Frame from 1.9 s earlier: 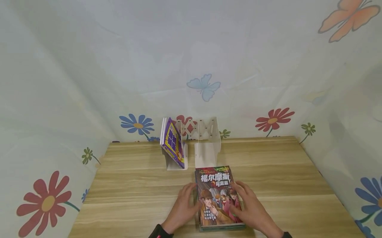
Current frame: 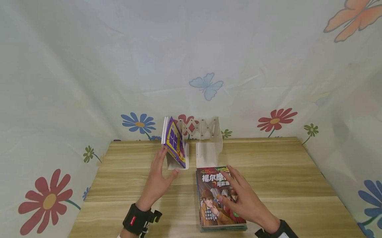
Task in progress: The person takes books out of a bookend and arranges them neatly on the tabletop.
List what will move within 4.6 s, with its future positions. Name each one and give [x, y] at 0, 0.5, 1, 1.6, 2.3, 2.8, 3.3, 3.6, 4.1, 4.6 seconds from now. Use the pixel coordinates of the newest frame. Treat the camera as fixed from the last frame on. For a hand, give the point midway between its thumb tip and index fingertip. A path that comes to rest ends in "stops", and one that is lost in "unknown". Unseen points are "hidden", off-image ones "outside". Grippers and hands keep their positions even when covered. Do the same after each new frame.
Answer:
pale lavender book with red and yellow title: [165, 133] [165, 133] [165, 133] [165, 132] [165, 132] [164, 133] [162, 133] [160, 132] [156, 126] [148, 118]
left hand: [176, 158] [164, 147] [163, 141] [169, 136] [170, 138] [168, 139] [161, 135] [156, 133] [145, 128] [133, 125]
right hand: [222, 182] [223, 178] [222, 179] [223, 180] [225, 181] [226, 180] [226, 177] [228, 171] [231, 164] [233, 158]

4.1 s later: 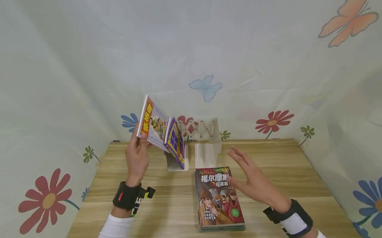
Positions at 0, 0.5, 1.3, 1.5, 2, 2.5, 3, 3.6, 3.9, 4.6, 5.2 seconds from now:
pale lavender book with red and yellow title: [156, 126] [149, 119] [171, 129] [178, 136] [199, 153] [208, 163] [212, 167] [215, 164] [217, 162] [217, 162] [221, 172]
left hand: [146, 128] [134, 125] [151, 135] [159, 141] [174, 150] [182, 156] [185, 158] [187, 159] [197, 168] [199, 169] [202, 172]
right hand: [230, 164] [231, 158] [233, 150] [231, 150] [230, 150] [230, 151] [233, 157] [239, 156] [241, 155] [239, 160] [241, 168]

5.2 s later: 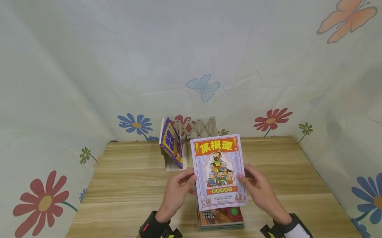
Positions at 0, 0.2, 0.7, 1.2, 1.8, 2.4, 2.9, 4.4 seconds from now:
pale lavender book with red and yellow title: [218, 173] [220, 175] [220, 183] [218, 189] [219, 192] stops
left hand: [200, 172] [202, 175] [202, 180] [203, 188] [203, 190] [202, 189] [201, 189] [180, 167]
right hand: [239, 168] [240, 170] [239, 178] [236, 183] [236, 185] [235, 185] [234, 185] [228, 180]

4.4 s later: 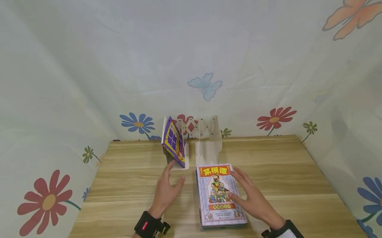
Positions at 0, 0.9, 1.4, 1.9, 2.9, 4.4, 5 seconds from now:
purple and yellow book: [174, 141] [174, 141] [174, 141] [174, 142] [172, 143] [166, 134] [183, 143]
left hand: [182, 166] [163, 147] [166, 143] [169, 140] [166, 140] [153, 140] [164, 145]
right hand: [231, 180] [225, 176] [221, 175] [221, 175] [224, 173] [230, 160] [230, 157]

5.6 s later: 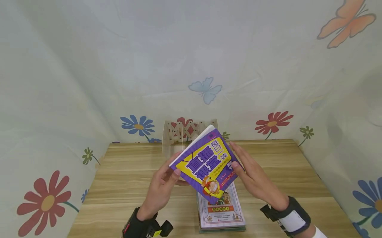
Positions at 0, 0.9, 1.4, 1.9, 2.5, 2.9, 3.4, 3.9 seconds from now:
purple and yellow book: [207, 165] [216, 178] [219, 173] [222, 177] [222, 188] [219, 190] [219, 194] [219, 196]
left hand: [184, 160] [189, 166] [200, 173] [205, 178] [204, 184] [202, 186] [203, 190] [202, 191]
right hand: [234, 154] [236, 162] [243, 160] [243, 167] [240, 179] [237, 185] [236, 187] [236, 189]

